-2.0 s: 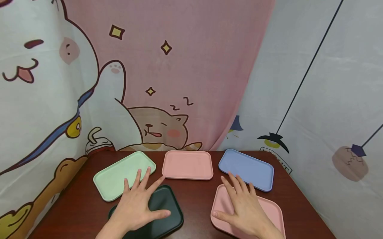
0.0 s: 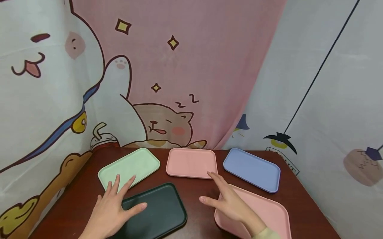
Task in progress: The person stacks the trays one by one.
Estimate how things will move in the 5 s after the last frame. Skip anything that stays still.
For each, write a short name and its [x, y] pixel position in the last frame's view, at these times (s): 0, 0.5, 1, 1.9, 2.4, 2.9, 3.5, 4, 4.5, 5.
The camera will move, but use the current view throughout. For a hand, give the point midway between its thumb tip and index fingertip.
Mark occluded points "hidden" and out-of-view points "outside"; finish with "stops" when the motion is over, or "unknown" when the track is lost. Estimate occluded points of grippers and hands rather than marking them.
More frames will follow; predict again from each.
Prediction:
dark green tray: [150, 211] [150, 211] [150, 211] [149, 213] [148, 213] [150, 210] [161, 201] [170, 197] [178, 198] [180, 200]
left hand: [144, 189] [128, 191] [118, 201] [116, 223] [115, 221] [118, 215] [130, 196] [142, 190] [150, 189] [154, 191]
right hand: [209, 184] [200, 183] [191, 187] [184, 197] [183, 200] [185, 199] [197, 191] [207, 190] [213, 194] [216, 198]

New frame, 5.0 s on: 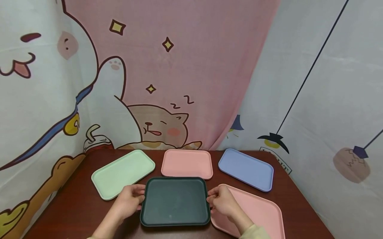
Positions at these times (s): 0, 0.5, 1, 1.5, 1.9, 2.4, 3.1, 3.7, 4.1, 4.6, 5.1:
dark green tray: [175, 201] [174, 202] [173, 203] [175, 204] [177, 204] [177, 205] [183, 202] stops
left hand: [149, 193] [151, 193] [152, 194] [154, 195] [155, 196] [154, 195] [164, 187] [196, 183] [216, 187] [221, 190] [224, 193]
right hand: [211, 199] [213, 201] [214, 203] [217, 205] [218, 203] [217, 203] [232, 197] [274, 200] [293, 210] [293, 221] [291, 223]

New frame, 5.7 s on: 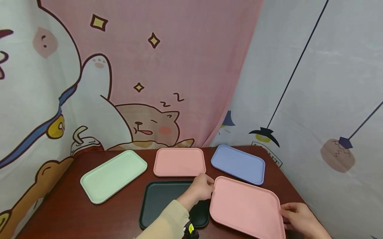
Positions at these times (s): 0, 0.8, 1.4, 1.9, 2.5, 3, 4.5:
pink tray: [246, 208] [241, 201] [224, 194] [209, 191] [193, 192] [186, 194] [176, 201]
left hand: [219, 185] [211, 181] [194, 176] [179, 175] [163, 179] [156, 182] [149, 191]
right hand: [284, 212] [279, 199] [262, 189] [246, 184] [229, 183] [222, 184] [210, 191]

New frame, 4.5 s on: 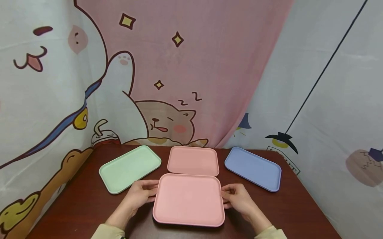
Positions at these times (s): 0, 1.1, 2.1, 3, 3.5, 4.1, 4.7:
left hand: [163, 187] [163, 189] [162, 187] [162, 188] [161, 179] [167, 163] [170, 157]
right hand: [224, 193] [223, 194] [221, 193] [222, 195] [227, 187] [228, 170] [225, 162]

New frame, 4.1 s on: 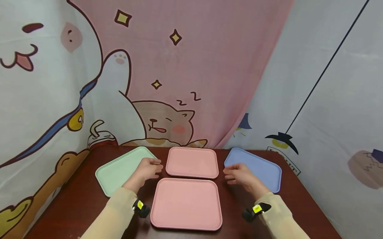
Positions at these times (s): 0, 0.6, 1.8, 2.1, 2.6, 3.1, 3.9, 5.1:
pink tray: [192, 163] [192, 163] [191, 161] [191, 160] [191, 161] [192, 162] [192, 172] [190, 190]
left hand: [165, 165] [169, 159] [170, 160] [169, 160] [169, 159] [168, 161] [165, 169] [162, 188]
right hand: [228, 172] [224, 163] [221, 163] [221, 163] [222, 164] [223, 164] [226, 174] [227, 192]

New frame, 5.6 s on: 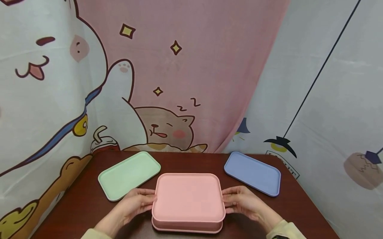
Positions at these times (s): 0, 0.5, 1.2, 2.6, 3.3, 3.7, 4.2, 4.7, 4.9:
pink tray: [189, 197] [188, 200] [188, 203] stops
left hand: [161, 196] [160, 198] [161, 200] [161, 202] [161, 202] [161, 203] [158, 199] [148, 188] [143, 185]
right hand: [225, 198] [224, 201] [223, 204] [223, 206] [223, 206] [223, 206] [226, 199] [227, 183] [225, 177]

